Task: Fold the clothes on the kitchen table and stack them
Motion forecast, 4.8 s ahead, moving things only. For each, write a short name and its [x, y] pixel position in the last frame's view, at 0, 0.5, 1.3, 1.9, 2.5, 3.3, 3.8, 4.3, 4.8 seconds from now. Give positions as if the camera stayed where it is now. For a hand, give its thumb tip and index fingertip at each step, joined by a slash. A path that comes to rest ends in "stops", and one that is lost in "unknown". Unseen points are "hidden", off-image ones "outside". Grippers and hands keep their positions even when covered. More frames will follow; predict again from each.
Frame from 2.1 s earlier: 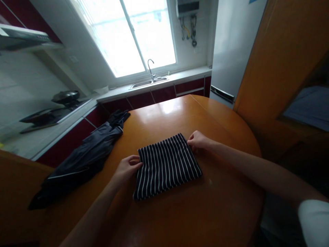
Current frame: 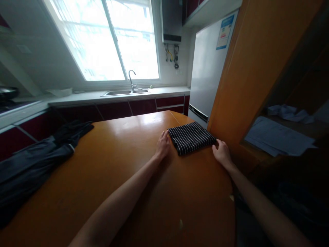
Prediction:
left hand: [169, 137]/[169, 130] [183, 139]/[181, 134] [181, 134]/[180, 130] [150, 147]/[152, 141] [140, 155]/[143, 150] [135, 162]/[138, 155] [123, 163]/[125, 158] unknown
right hand: [214, 146]/[216, 140] [216, 143]/[214, 141] [215, 145]/[214, 142] [176, 147]/[178, 145] [156, 141]/[163, 136] [153, 152]/[155, 146] [156, 153]/[158, 147] stops

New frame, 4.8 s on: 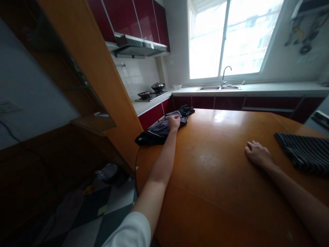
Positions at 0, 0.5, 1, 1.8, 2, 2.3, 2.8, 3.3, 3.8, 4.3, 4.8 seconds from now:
gray polo shirt with white trim: [164, 126] [166, 126] [169, 125] [177, 127] [177, 126] [176, 125] [175, 124] [172, 121] [170, 121] [180, 124] [186, 129]
left hand: [180, 119]/[180, 117] [178, 128]/[179, 125] [182, 129]/[184, 127] [203, 136]/[201, 131] [196, 133]/[200, 131] [193, 132]/[197, 133] [185, 126]/[190, 124] [173, 115]/[174, 111] [171, 123]/[171, 119] [193, 119]/[195, 114] [191, 133]/[190, 133]
right hand: [246, 147]/[248, 144] [247, 147]/[248, 144] [246, 147]/[248, 143] [246, 146]/[247, 144] [246, 146]/[247, 144] [246, 146]/[247, 143] [246, 146]/[247, 143] [246, 146]/[247, 143] [245, 146]/[247, 144] [244, 146]/[244, 142] [221, 150]/[216, 141]

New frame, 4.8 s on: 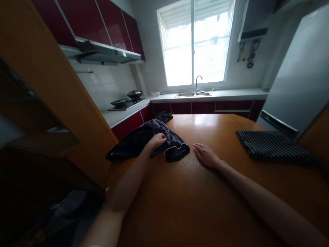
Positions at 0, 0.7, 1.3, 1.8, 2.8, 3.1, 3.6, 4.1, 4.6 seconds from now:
gray polo shirt with white trim: [164, 137] [170, 139] [186, 159] [191, 163] [186, 158] [186, 158] [186, 152] [186, 150] [186, 149]
left hand: [169, 140]/[168, 140] [160, 152]/[164, 151] [166, 164]/[162, 167] [190, 169]/[196, 164] [186, 165]/[192, 159] [186, 165]/[191, 159] [179, 157]/[181, 149] [175, 154]/[174, 146] [175, 154]/[174, 148]
right hand: [197, 153]/[193, 145] [198, 148]/[194, 148] [222, 195]/[213, 193] [216, 164]/[213, 162] [190, 154]/[189, 147] [190, 153]/[190, 153] [209, 138]/[210, 142] [221, 140]/[224, 137] [231, 140]/[231, 136]

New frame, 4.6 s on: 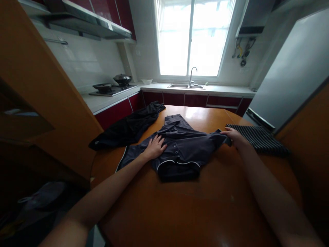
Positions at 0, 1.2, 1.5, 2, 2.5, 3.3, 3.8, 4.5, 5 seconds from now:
gray polo shirt with white trim: [178, 141] [182, 143] [183, 144] [184, 147] [185, 148] [184, 148] [185, 147] [185, 154] [184, 153]
left hand: [167, 145]/[165, 139] [180, 157]/[179, 162] [173, 156]/[174, 151] [169, 186]/[173, 176] [183, 172]/[182, 173] [180, 185]/[179, 180] [183, 166]/[185, 168] [166, 211]/[169, 212] [141, 178]/[148, 179]
right hand: [220, 133]/[221, 130] [215, 151]/[216, 155] [210, 158]/[208, 158] [211, 165]/[213, 168] [194, 177]/[193, 180] [190, 179]/[188, 174] [198, 167]/[194, 169] [211, 212]/[211, 213] [237, 184]/[227, 183]

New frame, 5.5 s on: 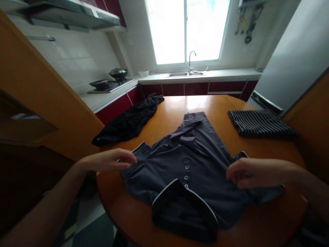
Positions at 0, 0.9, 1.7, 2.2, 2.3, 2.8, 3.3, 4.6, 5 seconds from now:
gray polo shirt with white trim: [191, 156] [189, 149] [187, 138] [186, 133] [187, 130] [187, 129] [187, 143] stops
left hand: [133, 164]/[137, 164] [174, 111]/[172, 110] [176, 109]/[176, 105] [173, 114]/[173, 110] [171, 121]/[173, 117] [164, 172]/[171, 164] [163, 205]/[170, 195] [166, 204]/[170, 208] [169, 206]/[169, 208]
right hand: [234, 177]/[229, 176] [204, 111]/[206, 109] [201, 107]/[202, 104] [200, 115]/[199, 112] [203, 123]/[200, 120] [210, 173]/[203, 170] [221, 212]/[222, 208] [215, 208]/[217, 213] [216, 209]/[218, 216]

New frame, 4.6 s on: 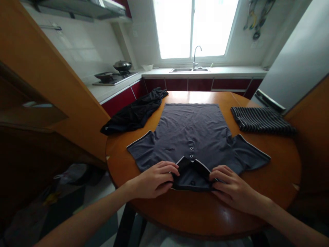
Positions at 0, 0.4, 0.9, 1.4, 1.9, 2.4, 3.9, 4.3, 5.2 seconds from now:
left hand: [171, 185]/[174, 188] [173, 187]/[172, 188] [174, 182]/[184, 177] unknown
right hand: [214, 189]/[215, 193] [215, 191]/[216, 196] [213, 188]/[202, 183] [200, 185]/[195, 162] [205, 187]/[201, 164] [179, 189]/[165, 175] [171, 198]/[171, 195] [170, 205]/[163, 177] [271, 159]/[265, 153]

